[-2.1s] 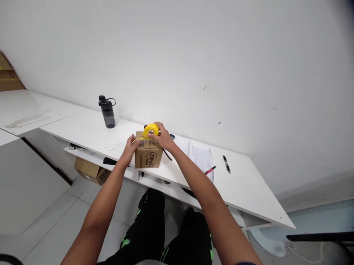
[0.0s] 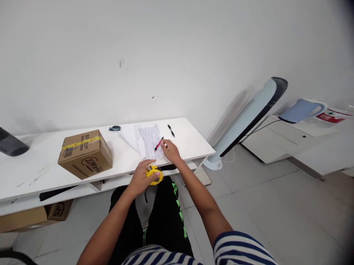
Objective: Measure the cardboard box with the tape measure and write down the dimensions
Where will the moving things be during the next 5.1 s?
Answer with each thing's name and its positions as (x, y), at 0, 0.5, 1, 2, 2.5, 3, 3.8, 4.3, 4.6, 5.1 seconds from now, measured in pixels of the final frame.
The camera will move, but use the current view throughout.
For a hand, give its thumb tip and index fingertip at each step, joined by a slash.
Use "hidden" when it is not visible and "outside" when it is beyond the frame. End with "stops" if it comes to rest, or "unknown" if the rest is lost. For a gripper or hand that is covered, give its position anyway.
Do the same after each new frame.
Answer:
yellow tape measure: (155, 175) (172, 170) (171, 171) (173, 170) (174, 171) (173, 170) (174, 171) (173, 171) (174, 174) (167, 180)
red and black pen: (159, 144) (158, 147) (178, 146) (175, 147) (176, 147) (176, 146) (176, 147) (175, 147) (170, 149) (157, 145)
left hand: (158, 171)/(156, 167) (177, 170)/(174, 167) (176, 173)/(174, 169) (176, 172)/(173, 166) (176, 173)/(172, 167) (176, 173)/(174, 167) (176, 173)/(174, 167) (176, 173)/(174, 168) (179, 176)/(173, 171) (174, 184)/(167, 173)
right hand: (163, 144)/(157, 142) (165, 144)/(159, 143) (173, 139)/(166, 149) (166, 147)/(169, 153) (166, 147)/(169, 153) (167, 147)/(169, 153) (168, 147)/(170, 153) (167, 144)/(167, 150) (165, 146)/(163, 145) (162, 151)/(162, 143)

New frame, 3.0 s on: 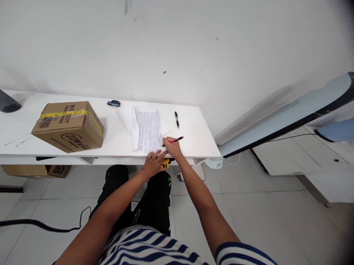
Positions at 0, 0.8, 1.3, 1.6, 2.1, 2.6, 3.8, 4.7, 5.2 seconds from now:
small cardboard box with yellow tape: (69, 127) (69, 127) (69, 127) (69, 127) (69, 127) (69, 127) (77, 136) stops
yellow tape measure: (165, 163) (166, 164) (164, 165) (165, 168) (154, 176) (90, 168) (88, 117) (91, 115) (91, 115)
red and black pen: (174, 141) (174, 141) (173, 141) (167, 142) (154, 133) (149, 136) stops
left hand: (168, 167)/(167, 160) (168, 167)/(167, 160) (168, 167)/(167, 161) (169, 172)/(164, 165) (160, 182)/(156, 169) (77, 189)/(90, 162) (39, 133)/(37, 123) stops
right hand: (164, 139)/(165, 146) (165, 138)/(166, 146) (164, 135)/(163, 142) (161, 137)/(161, 135) (158, 141)/(160, 132) (102, 180)/(110, 147) (87, 125)/(87, 111) (93, 123)/(90, 108) (94, 123)/(92, 108)

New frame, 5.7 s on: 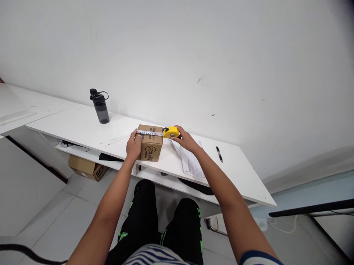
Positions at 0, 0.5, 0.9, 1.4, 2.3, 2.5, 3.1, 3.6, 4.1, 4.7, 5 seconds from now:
small cardboard box with yellow tape: (150, 143) (151, 141) (151, 142) (152, 141) (159, 146) (161, 146) (159, 146) (159, 144) (156, 151) (152, 153) (153, 155)
yellow tape measure: (171, 132) (172, 133) (172, 133) (173, 134) (168, 130) (165, 124) (174, 138) (179, 143) (142, 130) (149, 134) (146, 135)
right hand: (172, 138)/(172, 128) (172, 139)/(176, 126) (173, 138)/(175, 126) (173, 139)/(176, 126) (169, 135)/(171, 126) (165, 128)/(168, 121) (174, 142)/(176, 133) (179, 147)/(183, 138) (146, 135)/(147, 130) (151, 137)/(151, 130) (149, 138)/(150, 129)

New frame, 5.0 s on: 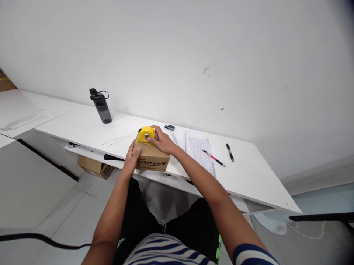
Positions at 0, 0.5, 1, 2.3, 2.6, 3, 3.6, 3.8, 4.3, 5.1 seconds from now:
small cardboard box with yellow tape: (154, 156) (155, 156) (154, 148) (157, 149) (157, 148) (157, 148) (157, 147) (157, 147) (156, 148) (158, 151)
yellow tape measure: (146, 135) (148, 134) (185, 141) (150, 133) (150, 133) (150, 133) (150, 133) (150, 133) (150, 133) (149, 135)
left hand: (136, 146)/(134, 139) (143, 146)/(138, 136) (143, 144)/(138, 135) (145, 145)/(140, 137) stops
right hand: (148, 138)/(149, 128) (151, 140)/(150, 129) (187, 147)/(188, 135) (168, 127)/(173, 125) (170, 129)/(171, 126) (170, 129)/(172, 126) (171, 130)/(171, 127) (171, 130)/(171, 127) (164, 127)/(167, 122) (149, 135)/(153, 135)

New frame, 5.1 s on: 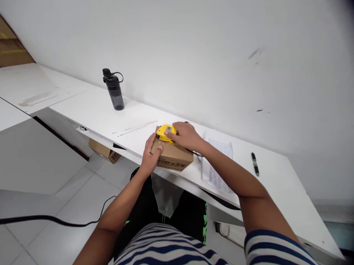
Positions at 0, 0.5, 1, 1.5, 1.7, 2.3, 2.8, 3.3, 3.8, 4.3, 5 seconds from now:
small cardboard box with yellow tape: (174, 152) (173, 155) (171, 151) (171, 147) (175, 154) (171, 152) (171, 146) (174, 147) (173, 153) (162, 152) (165, 159)
yellow tape measure: (166, 133) (159, 135) (179, 138) (207, 144) (168, 140) (168, 124) (182, 150) (187, 163) (165, 127) (170, 125) (152, 138)
left hand: (160, 146)/(155, 133) (160, 145)/(149, 132) (159, 144)/(155, 131) (159, 144)/(154, 132) (168, 149)/(154, 136) (156, 121)/(165, 128) (157, 122)/(163, 129) (160, 123)/(164, 129) (159, 124)/(162, 132) (139, 141)/(141, 145) (148, 145)/(147, 133)
right hand: (165, 133)/(170, 132) (159, 141)/(157, 124) (177, 144)/(176, 127) (201, 151)/(202, 133) (169, 147)/(165, 128) (166, 127)/(169, 116) (179, 155)/(179, 143) (184, 170)/(185, 158) (163, 136)/(163, 121) (171, 129)/(175, 110) (156, 142)/(146, 127)

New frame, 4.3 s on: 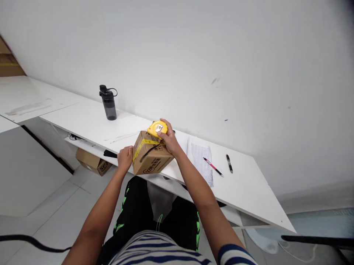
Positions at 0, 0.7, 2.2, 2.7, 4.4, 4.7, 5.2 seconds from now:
small cardboard box with yellow tape: (152, 154) (154, 160) (158, 144) (165, 135) stops
yellow tape measure: (158, 129) (144, 138) (162, 135) (200, 169) (227, 167) (229, 172) (228, 172)
red and black pen: (213, 166) (213, 166) (213, 166) (213, 166) (228, 158) (230, 159) (227, 158)
left hand: (131, 145)/(134, 149) (140, 145)/(139, 137) (145, 133)/(143, 127) (207, 168)/(198, 164) (234, 167)/(228, 163) (236, 176)/(231, 170) (236, 178)/(232, 171)
right hand: (158, 132)/(161, 118) (146, 142)/(138, 130) (161, 143)/(164, 126) (212, 179)/(203, 165) (226, 150)/(217, 154) (225, 150)/(222, 157) (220, 153)/(223, 159)

